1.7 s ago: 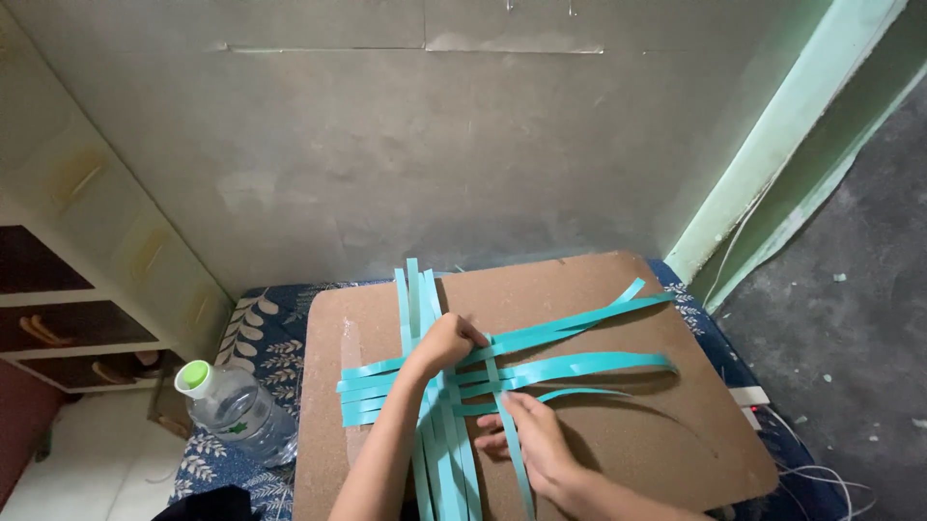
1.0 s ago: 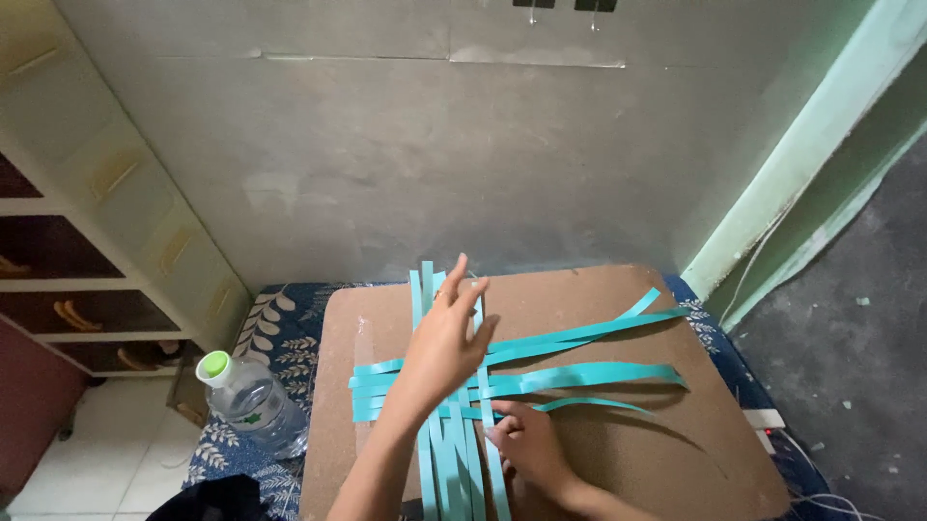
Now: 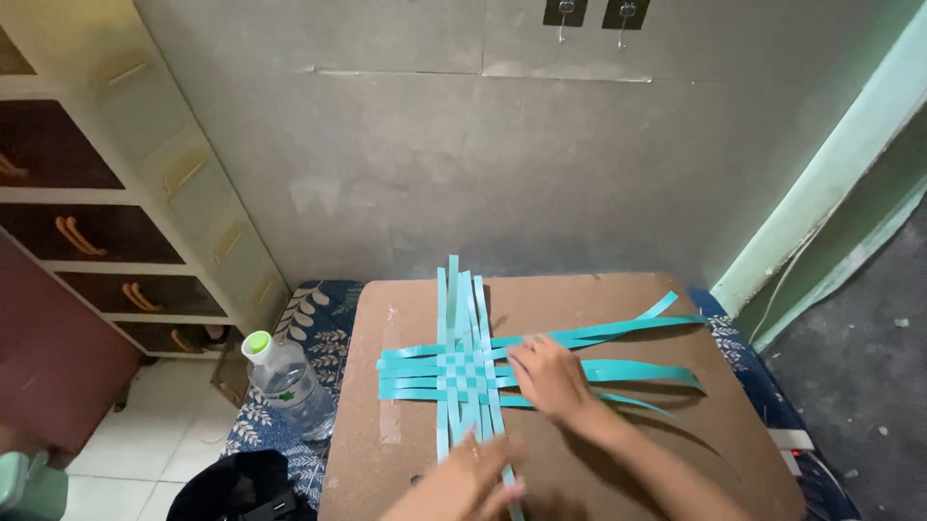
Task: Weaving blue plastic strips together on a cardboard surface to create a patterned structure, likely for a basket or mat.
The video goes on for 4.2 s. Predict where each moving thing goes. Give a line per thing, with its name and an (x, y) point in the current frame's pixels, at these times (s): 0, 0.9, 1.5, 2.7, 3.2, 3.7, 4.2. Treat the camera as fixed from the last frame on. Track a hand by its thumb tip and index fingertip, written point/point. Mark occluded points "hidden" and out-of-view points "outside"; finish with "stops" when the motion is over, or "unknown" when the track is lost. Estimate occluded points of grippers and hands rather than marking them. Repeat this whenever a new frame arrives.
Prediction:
light blue plastic strip: (494, 402) (490, 397) (493, 398) (490, 383) (496, 404) stops
left hand: (523, 488)/(523, 455) (506, 464)/(512, 447) (508, 459)/(514, 443) (504, 395)/(497, 347) (494, 387)/(488, 342) unknown
right hand: (514, 360)/(508, 360) (483, 357)/(475, 331) (522, 413)/(476, 339) (514, 407)/(494, 342) outside/(623, 515) outside outside

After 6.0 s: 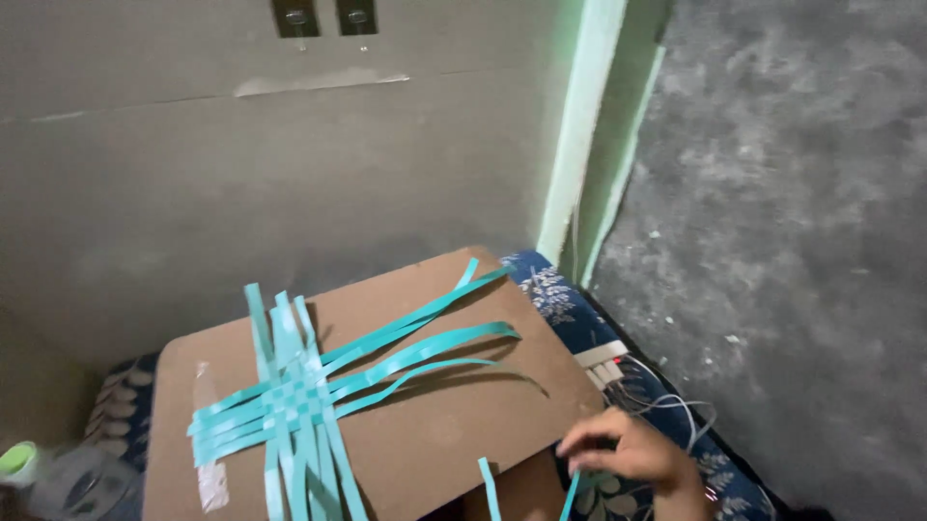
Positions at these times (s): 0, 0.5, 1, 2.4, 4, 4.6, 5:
turquoise plastic strip: (362, 343) (362, 343) (394, 315) (394, 226) outside (343, 386) (334, 350)
right hand: (570, 456)/(562, 449) (520, 279)/(510, 258) (524, 224)/(501, 217) (464, 176)/(467, 172) outside (444, 367)/(422, 360) (433, 300)/(426, 300)

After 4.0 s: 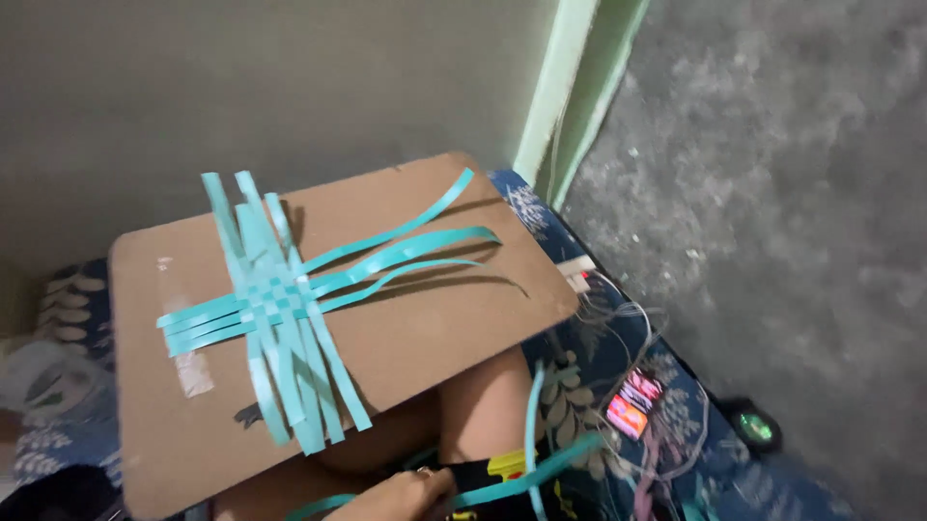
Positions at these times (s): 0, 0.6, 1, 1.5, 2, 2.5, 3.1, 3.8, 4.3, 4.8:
turquoise plastic strip: (471, 498) (339, 263) (315, 252) (335, 253) (331, 254) (330, 255) (358, 188) (352, 147) (384, 184) (398, 214)
woven blue strip mat: (271, 297) (271, 297) (271, 297) (271, 297) (271, 297) (271, 297) (271, 297) (275, 306) (275, 311) (284, 315)
left hand: (455, 507)/(449, 508) (177, 331)/(195, 342) (146, 310)/(147, 318) (155, 302)/(151, 310) (159, 311)/(141, 319) (148, 307)/(138, 316) (175, 201)/(175, 202) (222, 228)/(208, 215) (241, 242)/(229, 236) (259, 244)/(240, 243)
right hand: (806, 486)/(787, 409) (443, 241)/(420, 233) (416, 201)/(408, 201) (441, 200)/(441, 195) (444, 198)/(444, 198) (441, 202)/(442, 199) (311, 190)/(305, 185) (346, 140)/(323, 142) (344, 183)/(338, 192) (315, 217)/(324, 220)

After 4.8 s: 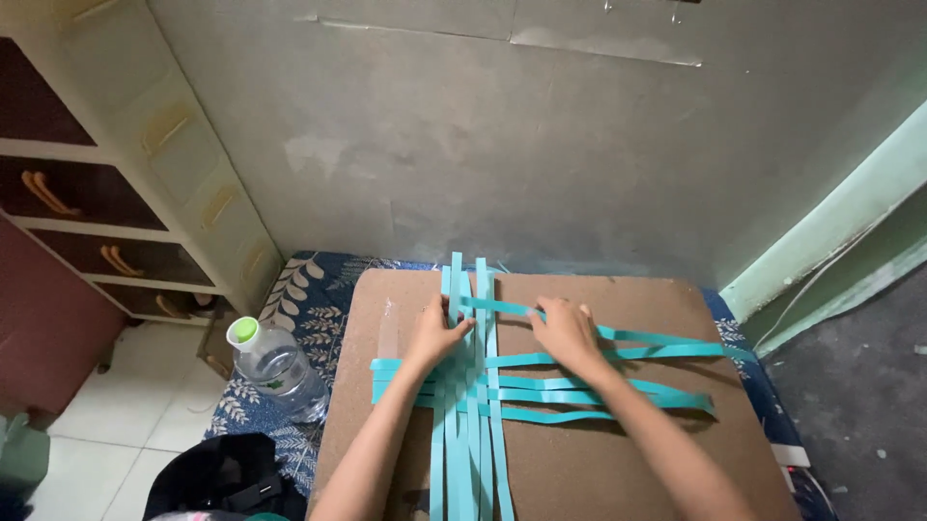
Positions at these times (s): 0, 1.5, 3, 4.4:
turquoise plastic strip: (605, 333) (630, 347) (614, 334) (623, 343)
left hand: (473, 322)/(456, 311) (476, 349)/(477, 324) (492, 350)/(460, 279) (522, 455)/(492, 351)
right hand: (532, 317)/(536, 319) (539, 324)/(537, 324) (526, 333)/(528, 331) (495, 331)/(506, 332)

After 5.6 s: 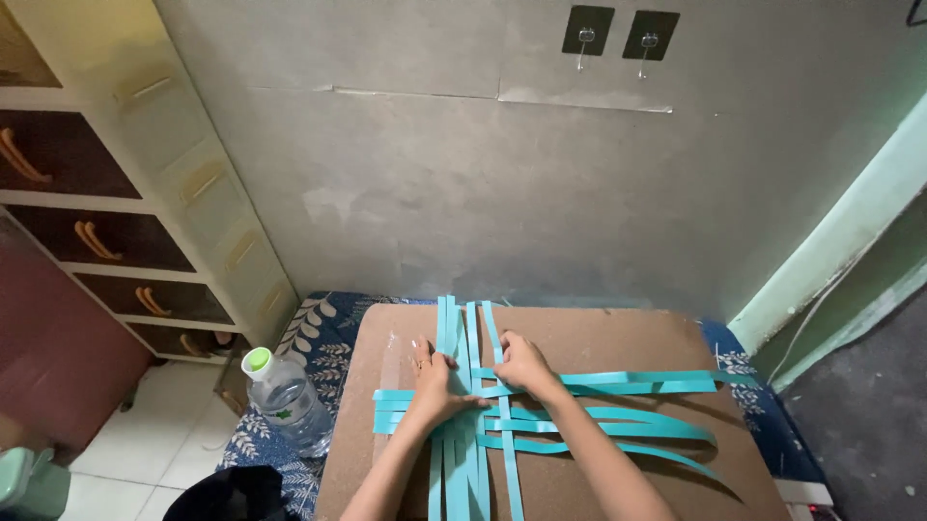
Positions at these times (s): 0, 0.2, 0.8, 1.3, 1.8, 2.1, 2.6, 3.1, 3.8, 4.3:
light blue plastic strip: (505, 414) (508, 414) (519, 422) (522, 425) (524, 426) (529, 430) (530, 430) (535, 434) (505, 437) (498, 434)
turquoise plastic strip: (611, 378) (608, 374) (601, 370) (604, 380) (605, 387) (600, 381) (590, 383) (581, 369) (564, 361) (551, 376)
left hand: (489, 406)/(453, 370) (489, 408)/(455, 371) (437, 374)/(451, 346) (444, 360)/(444, 346) (446, 359)/(450, 361) (449, 368)/(457, 361) (445, 372)/(443, 369) (438, 368)/(435, 367) (416, 372)/(438, 366) (407, 367)/(432, 367)
right hand: (495, 371)/(499, 353) (493, 374)/(488, 353) (482, 376)/(477, 352) (485, 372)/(481, 346) (487, 367)/(484, 346) (484, 371)/(481, 348) (485, 367)/(481, 352) (539, 370)/(531, 365) (516, 506)/(499, 491) (505, 479)/(496, 462)

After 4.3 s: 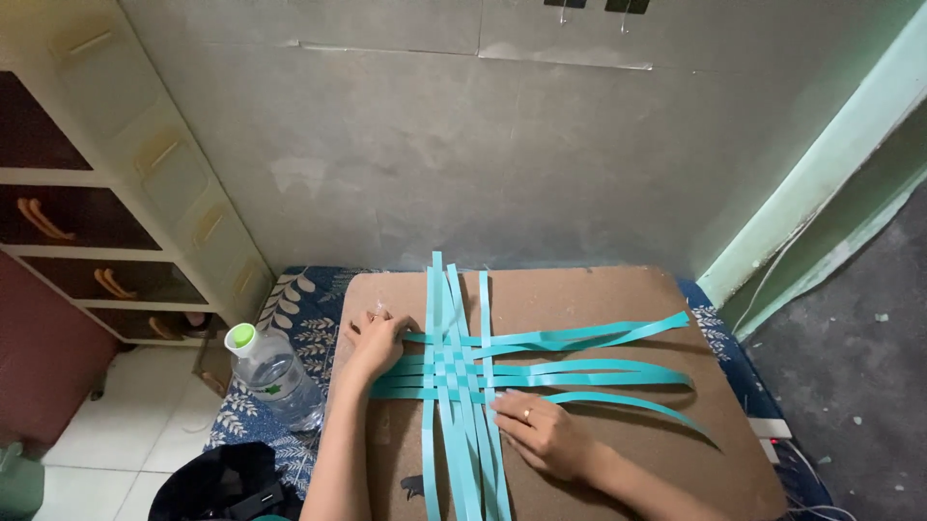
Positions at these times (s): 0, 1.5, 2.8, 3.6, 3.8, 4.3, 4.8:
turquoise plastic strip: (539, 336) (525, 324) (520, 329) (512, 331) (511, 332) (525, 333) (527, 334)
left hand: (393, 336)/(419, 334) (437, 415)/(432, 327) (403, 344)/(406, 342) (430, 408)/(431, 329) (431, 406)/(433, 332) (390, 379)/(386, 328) (405, 348)/(397, 345)
right hand: (501, 437)/(490, 421) (481, 414)/(469, 332) (504, 340)/(493, 331) (485, 417)/(464, 336) (479, 415)/(463, 336) (476, 388)/(463, 337) (457, 348)/(451, 344)

